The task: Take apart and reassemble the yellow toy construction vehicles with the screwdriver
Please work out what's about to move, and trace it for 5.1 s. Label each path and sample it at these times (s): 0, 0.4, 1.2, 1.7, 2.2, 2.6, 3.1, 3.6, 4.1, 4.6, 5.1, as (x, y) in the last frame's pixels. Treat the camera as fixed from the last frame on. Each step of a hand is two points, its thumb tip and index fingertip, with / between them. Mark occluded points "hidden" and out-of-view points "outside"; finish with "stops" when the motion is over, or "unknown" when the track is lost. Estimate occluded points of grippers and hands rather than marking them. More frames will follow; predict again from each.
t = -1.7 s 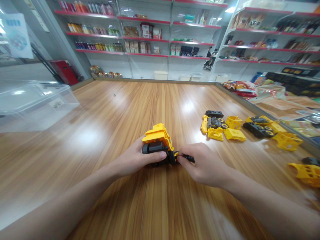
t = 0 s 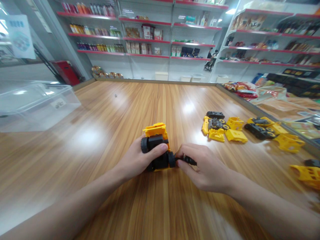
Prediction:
yellow toy construction truck: (157, 145) (157, 145) (155, 145) (154, 143) (154, 142) (155, 142) (156, 143) (155, 138) stops
black screwdriver: (188, 159) (189, 160) (189, 161) (190, 161) (189, 161) (190, 161) (191, 161) (187, 170) (187, 167) (188, 170) (187, 160)
black toy wheel with yellow hub: (171, 159) (172, 160) (172, 161) (174, 161) (172, 161) (173, 161) (174, 161) (177, 172) (173, 170) (170, 163) (171, 154)
black toy wheel with yellow hub: (144, 145) (145, 146) (141, 164) (140, 157) (141, 156) (141, 156) (143, 155) (144, 149) (144, 149) (143, 148) (143, 145)
left hand: (165, 147)/(163, 146) (166, 148)/(164, 145) (163, 166)/(159, 142) (165, 160)/(163, 150) (163, 159)/(162, 148) (164, 158)/(162, 148) (164, 160)/(163, 144) (163, 151)/(159, 141) (164, 151)/(160, 142) (163, 148)/(158, 136) (162, 146)/(158, 135)
right hand: (181, 163)/(180, 164) (179, 160)/(182, 165) (173, 171)/(175, 158) (176, 170)/(176, 155) (180, 165)/(180, 167) (181, 166)/(181, 166) (174, 172)/(175, 157) (183, 178)/(177, 165) (183, 171)/(179, 165) (184, 172)/(173, 173) (181, 161)/(177, 163)

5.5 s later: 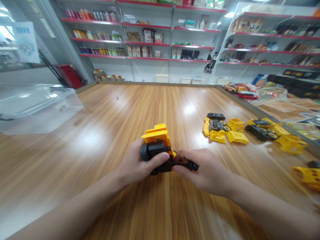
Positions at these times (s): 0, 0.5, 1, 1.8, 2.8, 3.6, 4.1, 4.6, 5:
yellow toy construction truck: (158, 145) (161, 148) (162, 150) (172, 145) (181, 143) (156, 129) (160, 136) (161, 140) (162, 142)
black screwdriver: (190, 165) (190, 170) (189, 176) (178, 169) hidden (197, 153) stops
black toy wheel with yellow hub: hidden hidden hidden hidden (165, 156) (172, 139) (180, 143) (180, 146) (180, 147)
black toy wheel with yellow hub: (144, 152) (147, 157) (147, 161) (158, 153) (182, 131) (171, 118) (177, 124) (179, 130) (181, 131)
left hand: (166, 154)/(165, 146) (168, 161)/(167, 149) (171, 165)/(168, 149) (165, 169)/(162, 129) (161, 142)/(178, 159) (163, 141)/(162, 132) (173, 156)/(173, 143) (174, 163)/(175, 157) (174, 164)/(174, 158)
right hand: (177, 169)/(176, 166) (178, 173)/(176, 169) (175, 179)/(179, 183) (175, 161)/(178, 179) (189, 159)/(190, 179) (184, 149)/(181, 160) (184, 146)/(190, 162) (184, 145)/(188, 161) (183, 150)/(188, 163)

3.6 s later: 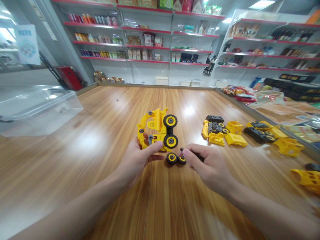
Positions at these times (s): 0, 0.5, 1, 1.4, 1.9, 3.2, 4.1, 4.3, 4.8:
yellow toy construction truck: (155, 131) (159, 139) (160, 143) (161, 145) (164, 146) stops
black screwdriver: (195, 155) (197, 155) (197, 155) (196, 156) (194, 157) (196, 170) (193, 166) (194, 165) (189, 156)
black toy wheel with yellow hub: (171, 141) (179, 146) (180, 149) (179, 150) (180, 153) (180, 156) (178, 155) stops
black toy wheel with yellow hub: (170, 121) (176, 127) (179, 132) (180, 134) (183, 138) (184, 140) (184, 139) stops
left hand: (163, 143)/(161, 134) (173, 159)/(173, 146) (173, 165)/(174, 160) (174, 167)/(173, 160) (172, 167)/(172, 155) (171, 169)/(169, 153) (172, 169)/(169, 152) (172, 168)/(169, 153) (171, 167)/(167, 154)
right hand: (183, 152)/(180, 162) (183, 149)/(189, 165) (183, 148)/(187, 163) (183, 153)/(187, 165) (182, 156)/(182, 167) (181, 156)/(183, 168) (180, 147)/(178, 166) (179, 148)/(181, 165) (177, 154)/(180, 163)

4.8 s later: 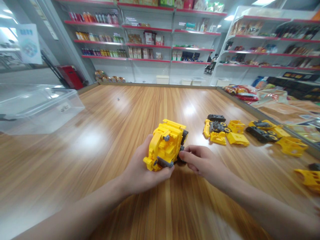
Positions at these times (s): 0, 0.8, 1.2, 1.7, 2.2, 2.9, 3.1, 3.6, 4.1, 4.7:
yellow toy construction truck: (165, 145) (163, 143) (163, 143) (163, 144) (163, 143) (158, 139) (158, 139) (158, 139) (158, 140) (169, 149)
black screwdriver: (190, 155) (196, 157) (196, 157) (194, 158) (194, 158) (187, 172) (188, 172) (187, 172) (187, 174) (203, 153)
black toy wheel with yellow hub: (181, 153) (179, 151) (179, 150) (180, 151) (181, 152) (176, 171) (175, 171) (174, 172) (173, 175) (176, 175)
black toy wheel with yellow hub: (185, 137) (182, 135) (182, 134) (183, 136) (182, 135) (176, 129) (176, 129) (176, 129) (176, 130) (190, 143)
left hand: (172, 166)/(169, 152) (172, 163)/(171, 155) (173, 162)/(172, 157) (173, 163)/(168, 149) (172, 162)/(170, 150) (170, 156)/(168, 150) (170, 156)/(169, 148) (170, 156)/(169, 150) (169, 156)/(167, 151) (174, 168)/(174, 139)
right hand: (179, 153)/(182, 162) (183, 153)/(183, 163) (182, 155)/(180, 158) (181, 156)/(183, 149) (182, 157)/(183, 150) (184, 179)/(175, 169) (183, 179)/(173, 167) (182, 178)/(177, 168) (181, 177)/(175, 174) (185, 149)/(187, 138)

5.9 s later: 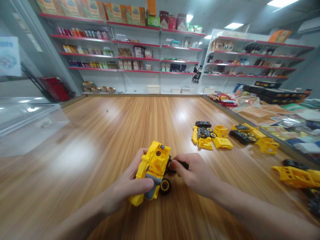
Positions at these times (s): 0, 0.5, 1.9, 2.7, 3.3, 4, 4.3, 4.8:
black screwdriver: (182, 165) (185, 165) (186, 180) (183, 179) (183, 177) (182, 175) (183, 175) (185, 173)
left hand: (151, 183)/(159, 160) (143, 168)/(159, 171) (148, 183)/(163, 165) (149, 183)/(158, 160) (146, 181)/(159, 162) (147, 181)/(159, 161) (147, 182)/(157, 159) (147, 180)/(158, 162)

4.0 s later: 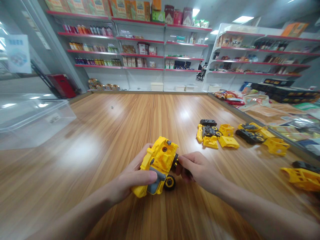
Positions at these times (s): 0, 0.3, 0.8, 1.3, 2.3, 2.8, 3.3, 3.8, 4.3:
yellow toy construction truck: (157, 167) (157, 166) (156, 165) (156, 166) (158, 166) (153, 159) (152, 157) stops
black screwdriver: (187, 172) (188, 172) (190, 170) (192, 172) (191, 171) (190, 161) (191, 178) (192, 175) (193, 175)
black toy wheel with yellow hub: (175, 162) (175, 161) (174, 161) (175, 161) (177, 163) (178, 162) (184, 178) (185, 176) (181, 175)
left hand: (154, 176)/(165, 158) (153, 177)/(163, 155) (153, 175)/(163, 158) (154, 176)/(163, 157) (155, 177)/(163, 156) (155, 161)/(159, 161) (154, 156)/(158, 162) stops
right hand: (178, 156)/(178, 176) (176, 159)/(179, 171) (178, 155)/(177, 173) (176, 160)/(182, 168) (176, 162)/(180, 166) (178, 164)/(185, 166) (187, 183)/(191, 181) (186, 185)/(187, 173) (192, 177)/(187, 174)

